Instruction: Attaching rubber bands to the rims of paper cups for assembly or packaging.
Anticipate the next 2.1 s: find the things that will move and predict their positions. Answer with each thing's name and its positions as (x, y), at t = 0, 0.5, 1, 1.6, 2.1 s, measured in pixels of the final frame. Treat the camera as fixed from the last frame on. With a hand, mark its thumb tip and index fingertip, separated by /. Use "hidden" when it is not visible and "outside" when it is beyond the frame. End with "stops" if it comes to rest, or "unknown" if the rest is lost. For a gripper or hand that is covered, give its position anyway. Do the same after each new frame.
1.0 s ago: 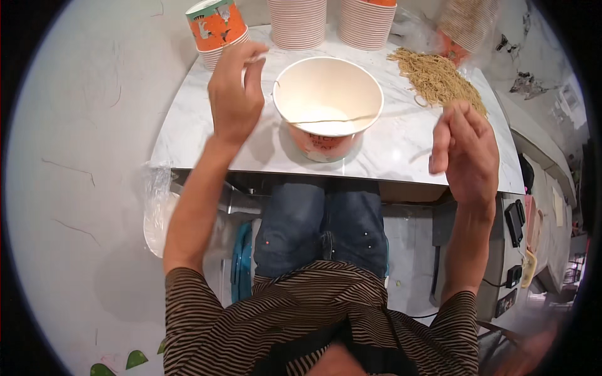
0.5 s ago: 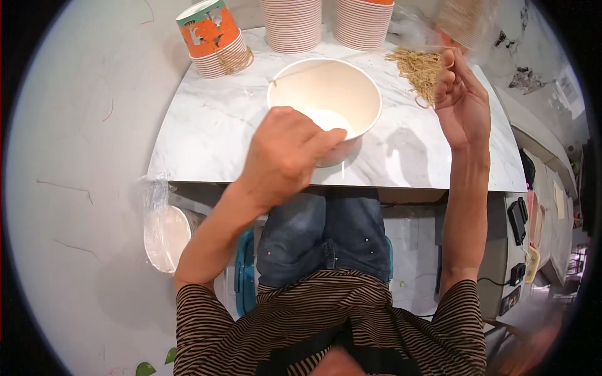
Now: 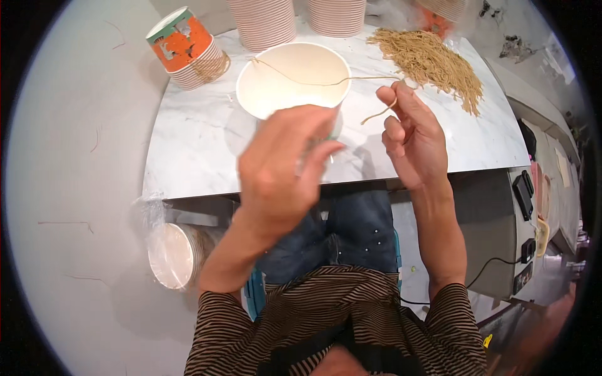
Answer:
large orange paper bucket with white interior: (293, 92) (293, 92) (293, 92) (284, 75) (277, 85)
tan twine handle string: (343, 80) (337, 84) (339, 83) (333, 61) hidden
left hand: (332, 144)/(328, 112) (362, 145)/(362, 141) (362, 164)/(360, 163) (332, 138)/(330, 115) (288, 121)/(291, 94)
right hand: (409, 87)/(390, 87) (401, 103)/(384, 105) (362, 181)/(360, 146) (389, 118)/(391, 113) unknown

